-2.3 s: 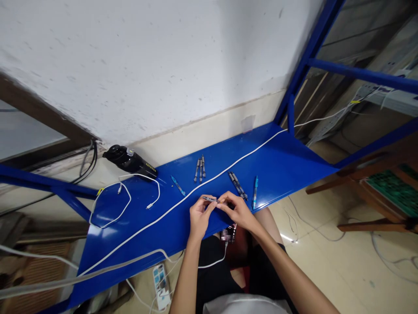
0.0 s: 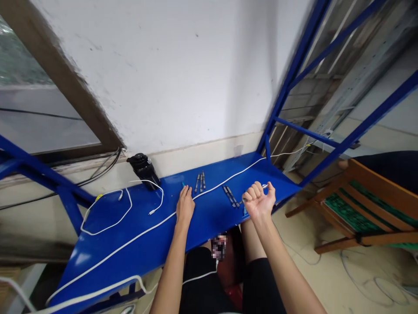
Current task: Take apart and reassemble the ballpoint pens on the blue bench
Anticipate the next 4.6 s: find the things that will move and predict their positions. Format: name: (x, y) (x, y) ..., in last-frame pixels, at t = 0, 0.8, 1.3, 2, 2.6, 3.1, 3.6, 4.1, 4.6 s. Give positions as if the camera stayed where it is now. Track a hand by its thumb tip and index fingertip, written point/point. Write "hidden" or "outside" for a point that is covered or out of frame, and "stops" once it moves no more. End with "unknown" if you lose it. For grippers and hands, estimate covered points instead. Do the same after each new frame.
grey ballpoint pen: (255, 194) (250, 185) (224, 170) (210, 173) (246, 173) (238, 171) (206, 176) (205, 180) (207, 180)
light blue ballpoint pen: (184, 185) (192, 180) hidden hidden hidden hidden (201, 186) (199, 182) (201, 180)
grey ballpoint pen: (204, 180) (204, 180) (204, 180) (204, 180) (204, 180) (204, 180) (210, 173) (207, 179) (209, 179)
left hand: (190, 195)/(194, 187) (198, 186)/(199, 183) (201, 181)/(204, 178) (201, 181)/(202, 177) (199, 179)/(201, 177) (199, 180)/(201, 177) (198, 182)/(202, 176) (202, 184)/(203, 176) (202, 180)/(204, 176)
right hand: (269, 180)/(264, 196) (264, 174)/(260, 187) (221, 170)/(219, 172) (212, 175)/(212, 176) (258, 163)/(254, 172) (249, 164)/(243, 172) (203, 183)/(204, 179) (211, 181)/(209, 180) (229, 198)/(232, 197)

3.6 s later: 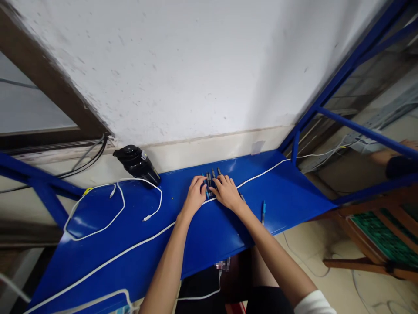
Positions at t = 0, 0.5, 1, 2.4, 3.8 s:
dark grey ballpoint pen: (244, 209) (242, 207) (240, 205) (224, 223) (226, 221)
left hand: (204, 185)/(209, 178) (209, 187)/(211, 178) (209, 185)/(213, 180) (221, 222)/(222, 218) (226, 224)/(221, 215)
right hand: (210, 188)/(212, 181) (220, 184)/(217, 183) (241, 210)/(245, 209) (235, 229)/(227, 228) (236, 228)/(231, 222)

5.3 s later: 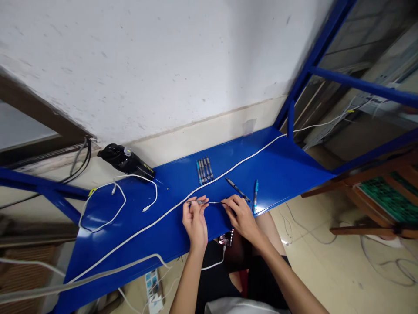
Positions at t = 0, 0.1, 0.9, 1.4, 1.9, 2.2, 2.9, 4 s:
dark grey ballpoint pen: (208, 202) (207, 202) (208, 203) (216, 205) stops
left hand: (194, 202)/(196, 199) (195, 201)/(196, 199) (197, 201)/(198, 200) (220, 205)/(217, 202) (222, 207)/(220, 204) stops
right hand: (226, 206)/(219, 202) (226, 206)/(219, 203) (226, 207)/(225, 202) (226, 209)/(221, 207) (227, 210)/(222, 209) (227, 208)/(224, 210) (227, 208)/(223, 207) (227, 207)/(227, 215)

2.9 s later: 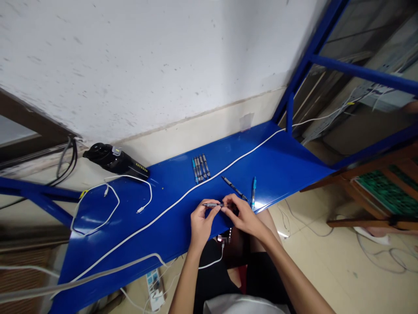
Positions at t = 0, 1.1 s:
right hand: (224, 207)/(220, 206) (224, 206)/(224, 215)

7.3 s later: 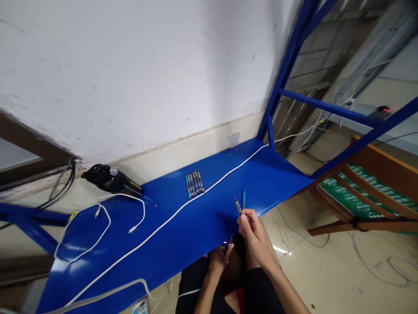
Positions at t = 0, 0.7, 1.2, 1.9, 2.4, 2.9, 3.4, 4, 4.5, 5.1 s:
dark grey ballpoint pen: (239, 208) (217, 219) (209, 216) (209, 215) (207, 216) (204, 216) (202, 214) (200, 213) (200, 213) (205, 214)
left hand: (233, 246)/(226, 237) (209, 221)/(210, 208) (203, 215)/(205, 214) (205, 216)/(205, 212) (202, 214)/(204, 215) (200, 213)/(201, 217) (194, 212)/(195, 214) (187, 213)/(189, 214) (190, 213)/(192, 213) (207, 213)/(207, 212)
right hand: (243, 216)/(240, 219) (221, 220)/(220, 232) (212, 220)/(210, 227) (213, 219)/(211, 217) (213, 218)/(210, 216) (214, 218)/(207, 215) (218, 215)/(207, 210) (218, 212)/(212, 204) (217, 214)/(216, 209) (216, 216)/(210, 213)

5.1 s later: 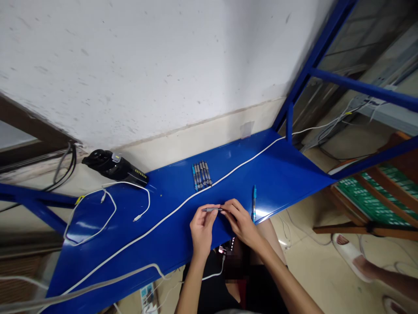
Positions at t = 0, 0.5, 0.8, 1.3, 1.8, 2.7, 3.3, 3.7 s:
right hand: (225, 213)/(218, 209) (223, 215)/(216, 213) (223, 216)/(217, 216) (223, 215)/(220, 215) (225, 215)/(223, 222) (222, 215)/(221, 220) (222, 215)/(221, 222) (221, 217)/(221, 217)

